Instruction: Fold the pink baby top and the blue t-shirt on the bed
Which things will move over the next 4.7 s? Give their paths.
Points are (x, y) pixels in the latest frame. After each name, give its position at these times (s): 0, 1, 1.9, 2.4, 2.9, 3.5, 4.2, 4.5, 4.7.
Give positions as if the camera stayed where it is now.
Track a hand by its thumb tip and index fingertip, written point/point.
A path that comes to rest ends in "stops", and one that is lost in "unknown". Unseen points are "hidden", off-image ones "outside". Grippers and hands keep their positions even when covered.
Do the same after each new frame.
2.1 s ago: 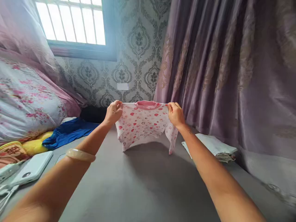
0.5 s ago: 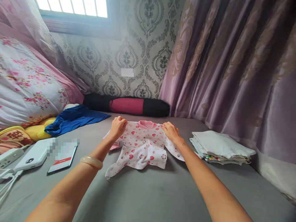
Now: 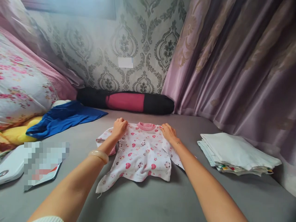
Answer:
pink patterned baby top: (143, 152) (143, 152) (140, 149) (142, 149) (142, 150) (141, 150) (141, 154) (140, 157) (140, 157)
left hand: (127, 124)/(128, 125) (137, 125)/(136, 126) (105, 145)/(101, 145) (97, 126)/(102, 123) (91, 136)/(96, 129) (111, 160)/(109, 157) (112, 164)/(109, 152) (106, 175)/(106, 166) (106, 174)/(107, 166)
right hand: (161, 128)/(161, 129) (153, 126)/(154, 126) (182, 156)/(183, 156) (194, 135)/(192, 134) (198, 136)/(195, 136) (165, 160)/(167, 167) (164, 165)/(170, 172) (165, 175)/(170, 180) (164, 181)/(171, 184)

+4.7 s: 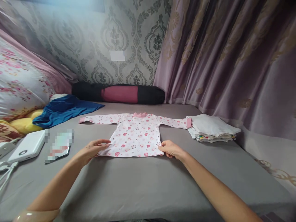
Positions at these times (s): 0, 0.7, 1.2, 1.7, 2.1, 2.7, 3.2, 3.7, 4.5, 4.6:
left hand: (112, 146)/(110, 143) (120, 127)/(120, 125) (117, 128)/(119, 127) (142, 132)/(140, 127) (140, 127)/(139, 126) (139, 125)/(135, 120) (135, 123)/(129, 120) stops
right hand: (157, 149)/(162, 150) (159, 128)/(159, 127) (162, 130)/(159, 130) (145, 124)/(148, 120) (150, 118)/(149, 116) (149, 114)/(147, 114) (138, 114)/(133, 114) (137, 114)/(135, 113) (152, 120)/(152, 117) (162, 118)/(161, 116)

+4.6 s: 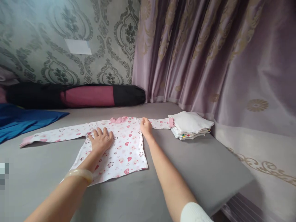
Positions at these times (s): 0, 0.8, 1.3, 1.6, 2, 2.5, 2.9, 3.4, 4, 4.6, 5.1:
left hand: (111, 133)/(105, 129) (119, 133)/(119, 128) (133, 129)/(136, 125) (139, 125)/(141, 122) (142, 126)/(141, 121) (146, 126)/(143, 120) (123, 126)/(123, 121) (99, 124)/(100, 124) (97, 124)/(99, 122) (101, 127)/(103, 125) (99, 128)/(103, 125)
right hand: (143, 121)/(142, 118) (167, 122)/(167, 121) (162, 116)/(161, 112) (161, 111)/(164, 106) (160, 106)/(165, 101) (156, 107)/(160, 102) (150, 109)/(155, 103) (127, 108)/(132, 101) (109, 121)/(115, 114) (107, 128)/(111, 123) (124, 123)/(129, 119)

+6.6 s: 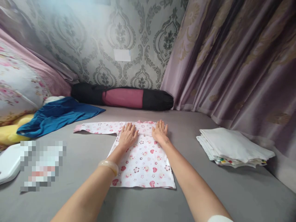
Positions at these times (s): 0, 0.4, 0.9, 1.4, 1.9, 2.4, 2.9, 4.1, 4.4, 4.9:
left hand: (137, 131)/(136, 126) (137, 132)/(137, 127) (127, 132)/(129, 122) (125, 130)/(126, 121) (123, 123)/(128, 124) (129, 124)/(130, 122) (133, 128)/(133, 124) (136, 129)/(134, 125) stops
right hand: (153, 127)/(158, 122) (145, 125)/(151, 122) (139, 127)/(143, 120) (130, 127)/(132, 122) (128, 128)/(128, 123) (134, 126)/(135, 122) (139, 126)/(140, 120) (170, 131)/(167, 132) (166, 140)/(167, 137) (170, 138)/(167, 136)

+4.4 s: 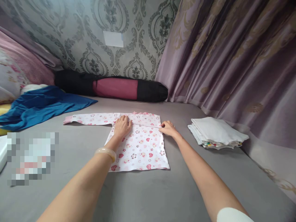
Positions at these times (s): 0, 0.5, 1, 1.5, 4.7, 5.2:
left hand: (131, 121)/(129, 118) (131, 122)/(130, 118) (133, 123)/(132, 118) (133, 123)/(132, 118) (75, 104)/(69, 104) (89, 94)/(86, 94)
right hand: (161, 129)/(161, 127) (164, 128)/(161, 126) (143, 126)/(145, 119) (136, 121)/(136, 115) (110, 121)/(116, 114) (117, 115)/(120, 110)

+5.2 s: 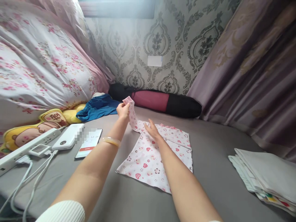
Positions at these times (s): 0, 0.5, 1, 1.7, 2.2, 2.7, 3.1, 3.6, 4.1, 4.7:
left hand: (130, 104)/(128, 104) (155, 123)/(156, 122) (168, 135)/(170, 135) (159, 136)/(161, 129) (158, 136)/(160, 130) (161, 134)/(159, 131) (166, 135)/(163, 128) (165, 134)/(166, 129) (165, 134)/(166, 129) (168, 135)/(168, 131)
right hand: (146, 125)/(149, 120) (177, 131)/(172, 129) (175, 130)/(172, 131) (174, 133)/(176, 132) (179, 134)/(182, 132) unknown

